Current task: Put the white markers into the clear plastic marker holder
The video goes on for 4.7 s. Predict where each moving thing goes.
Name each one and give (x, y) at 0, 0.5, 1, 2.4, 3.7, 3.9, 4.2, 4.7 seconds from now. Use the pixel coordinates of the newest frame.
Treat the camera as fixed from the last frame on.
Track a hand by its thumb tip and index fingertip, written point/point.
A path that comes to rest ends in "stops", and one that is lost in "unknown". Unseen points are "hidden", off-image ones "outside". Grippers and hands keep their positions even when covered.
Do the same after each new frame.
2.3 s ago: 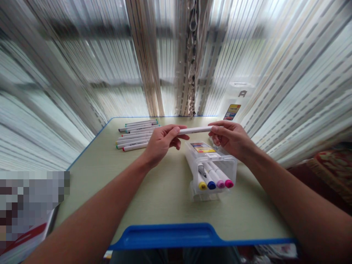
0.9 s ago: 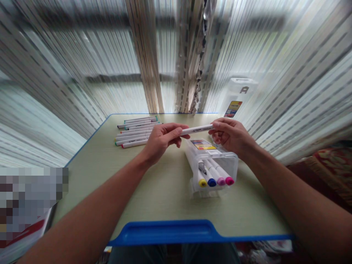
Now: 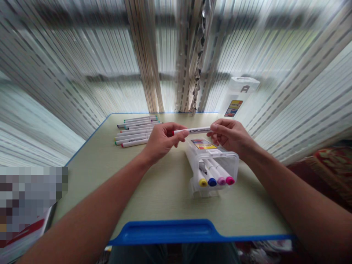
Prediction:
white marker with crimson ends and gray band: (196, 131) (197, 128) (197, 125) (195, 123) (196, 126) (195, 125) (195, 125) (200, 126)
left hand: (192, 134)/(189, 132) (191, 131)/(189, 128) (183, 127)/(187, 125) (181, 124)/(183, 121) (189, 130)/(190, 120) (190, 130)/(190, 120) (188, 124)/(189, 117) (198, 128)/(197, 114)
right hand: (210, 127)/(212, 131) (211, 124)/(213, 129) (213, 124)/(211, 123) (212, 128)/(211, 122) (206, 135)/(208, 129) (206, 135)/(208, 129) (205, 136)/(209, 130) (202, 136)/(202, 130)

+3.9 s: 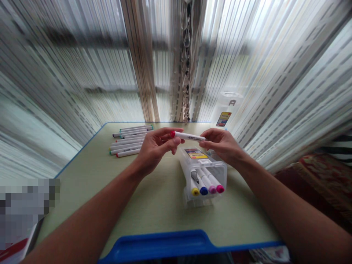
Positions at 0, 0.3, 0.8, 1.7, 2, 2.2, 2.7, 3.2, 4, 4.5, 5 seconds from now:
white marker with crimson ends and gray band: (189, 136) (188, 136) (193, 137) (211, 137) (211, 137) (210, 138) (208, 140) (208, 140) (207, 137) (207, 136) (201, 130)
left hand: (183, 141)/(184, 132) (181, 136)/(182, 129) (191, 140)/(189, 127) (187, 139)/(189, 131) (187, 140)/(189, 131) (187, 140)/(189, 131) (188, 141)/(189, 131) (188, 142)/(189, 131) (188, 141)/(189, 131) (189, 141)/(189, 131) (187, 139)/(186, 129)

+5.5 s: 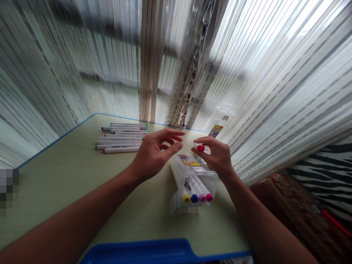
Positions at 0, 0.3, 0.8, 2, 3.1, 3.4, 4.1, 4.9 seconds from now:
white marker with crimson ends and gray band: (199, 148) (196, 142) (186, 139) (187, 142) (166, 152) (162, 143) (193, 156) (227, 194)
left hand: (185, 146)/(185, 135) (186, 147)/(185, 136) (181, 140)/(180, 127) (177, 142)/(175, 139) (171, 149)/(178, 141) (171, 146)/(175, 141) (175, 151)/(182, 144) (169, 146)/(175, 139)
right hand: (192, 149)/(194, 143) (192, 149)/(192, 145) (191, 150)/(187, 144) (201, 145)/(201, 139) (203, 144)/(200, 136) (204, 144)/(201, 135) (198, 165)/(201, 156) (272, 244)/(274, 237)

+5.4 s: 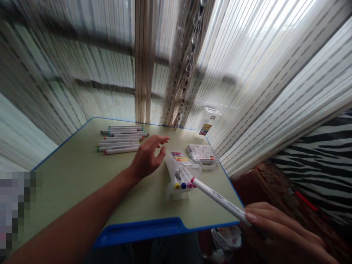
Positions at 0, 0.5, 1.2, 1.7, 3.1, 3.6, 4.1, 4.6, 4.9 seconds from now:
white marker with crimson ends and gray band: (221, 200) (206, 191) (183, 178) (183, 174) stops
white marker with red ends: (124, 150) (124, 150) (124, 150) (124, 150) (124, 150) (124, 150) (133, 152) (145, 157) (150, 144)
left hand: (163, 147)/(169, 140) (164, 148)/(170, 142) (164, 148)/(170, 141) (163, 148)/(170, 141) (154, 151)/(158, 150) (131, 147)/(140, 143) (136, 151)/(141, 150) (152, 153)/(151, 154) (158, 141)/(158, 139)
right hand: (248, 223)/(246, 217) (218, 206)/(220, 200) (187, 186)/(185, 180) (192, 191)/(188, 182) (184, 141)/(183, 150) stops

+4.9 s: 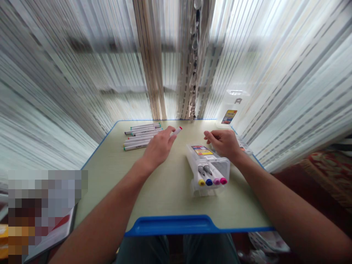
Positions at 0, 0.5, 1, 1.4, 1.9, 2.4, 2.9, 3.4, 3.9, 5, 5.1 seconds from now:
white marker with red ends: (168, 139) (197, 135) (197, 134) (203, 133) (200, 132) (199, 130) (199, 133) (198, 133) (198, 130) stops
left hand: (176, 136)/(176, 133) (189, 142)/(194, 133) (190, 140)/(188, 135) (185, 133)/(184, 138) (180, 131)/(183, 132) (182, 131)/(183, 131) (190, 138)/(187, 134) (187, 135)/(187, 132) (184, 133)/(183, 130) (180, 129)/(181, 129) (179, 129)/(181, 128)
right hand: (204, 132)/(205, 142) (212, 127)/(203, 127) (211, 127)/(207, 129) (214, 123)/(209, 133) (208, 129)/(206, 130) (208, 131)/(208, 126) (206, 133)/(206, 128) (207, 131)/(205, 129) (208, 132)/(206, 128) (210, 128)/(207, 127) (212, 127)/(207, 126)

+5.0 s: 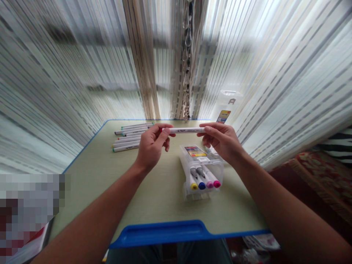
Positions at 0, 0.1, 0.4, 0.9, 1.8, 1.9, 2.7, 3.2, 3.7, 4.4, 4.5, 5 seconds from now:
left hand: (172, 129)/(174, 129) (171, 129)/(173, 128) (169, 127)/(171, 127) (181, 135)/(175, 133) (167, 124)/(172, 126) (166, 124)/(171, 126) (179, 134)/(175, 134) (171, 127)/(172, 129) (175, 130)/(174, 129) (176, 133)/(173, 134) (175, 132)/(173, 133) (169, 131)/(172, 130)
right hand: (204, 129)/(200, 127) (205, 128)/(200, 126) (208, 127)/(202, 125) (199, 134)/(201, 132) (208, 126)/(201, 126) (207, 126)/(201, 127) (198, 134)/(200, 134) (204, 129)/(200, 128) (205, 126)/(201, 128) (201, 130)/(199, 132) (202, 129)/(199, 130) (208, 127)/(200, 127)

